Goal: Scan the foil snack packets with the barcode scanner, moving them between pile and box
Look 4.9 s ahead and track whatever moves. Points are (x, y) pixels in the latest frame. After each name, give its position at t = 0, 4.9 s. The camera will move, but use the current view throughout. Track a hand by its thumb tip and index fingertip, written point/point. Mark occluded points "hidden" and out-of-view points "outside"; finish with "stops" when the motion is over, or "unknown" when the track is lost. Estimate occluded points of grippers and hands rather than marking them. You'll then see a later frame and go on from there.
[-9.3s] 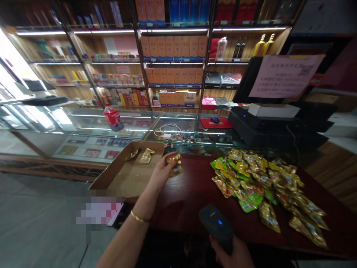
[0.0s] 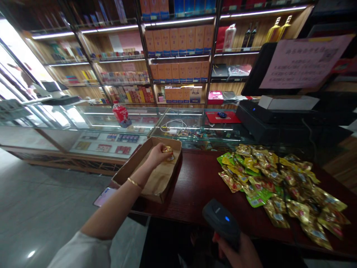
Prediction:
black barcode scanner: (222, 220) (210, 174)
left hand: (174, 157)/(169, 153) (70, 194)/(73, 189)
right hand: (215, 233)/(216, 242) (189, 181)/(194, 175)

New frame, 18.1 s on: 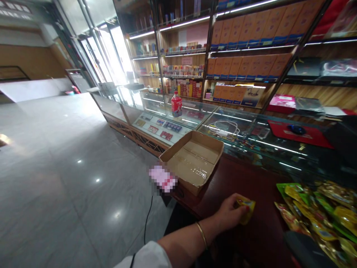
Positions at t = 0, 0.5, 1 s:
yellow snack packet: (245, 209) (240, 202) (245, 206)
left hand: (252, 209)/(248, 203) (238, 190)/(242, 194) (253, 206)/(247, 200)

